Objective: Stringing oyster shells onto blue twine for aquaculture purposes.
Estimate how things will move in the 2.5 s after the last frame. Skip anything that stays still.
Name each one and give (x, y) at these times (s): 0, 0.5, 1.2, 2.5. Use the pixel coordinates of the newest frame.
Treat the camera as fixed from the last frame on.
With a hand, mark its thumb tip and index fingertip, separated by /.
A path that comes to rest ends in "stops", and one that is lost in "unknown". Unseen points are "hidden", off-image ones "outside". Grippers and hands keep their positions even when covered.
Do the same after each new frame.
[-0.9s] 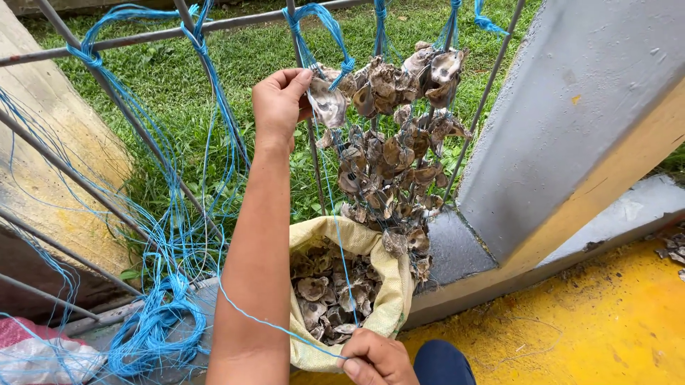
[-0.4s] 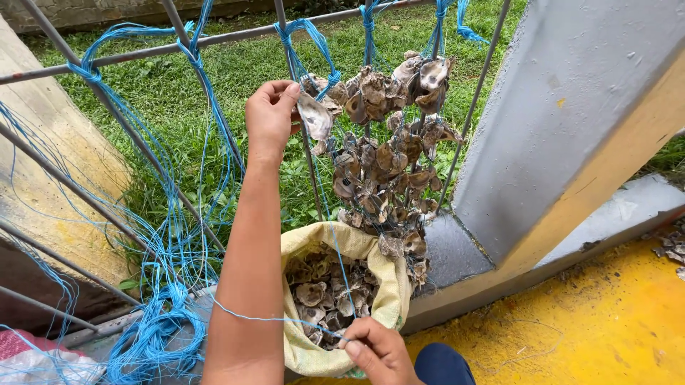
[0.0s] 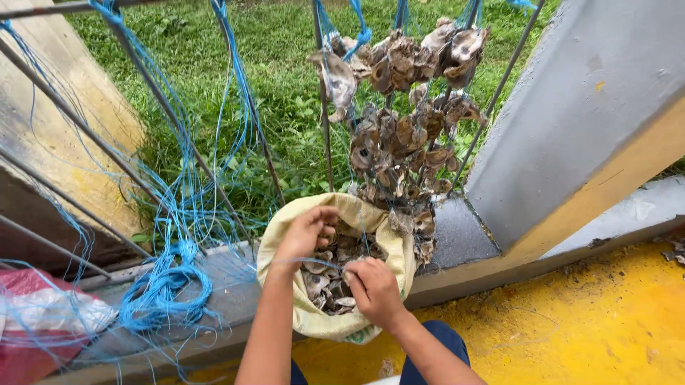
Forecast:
strand of blue twine: (332, 265) (329, 263) (360, 249) hidden
left hand: (322, 224)/(336, 214) (272, 254)/(285, 251) (341, 274)/(345, 267) (326, 291)/(326, 261)
right hand: (350, 274)/(349, 270) (363, 265)/(355, 254) (358, 270)/(356, 275) (365, 301)/(358, 289)

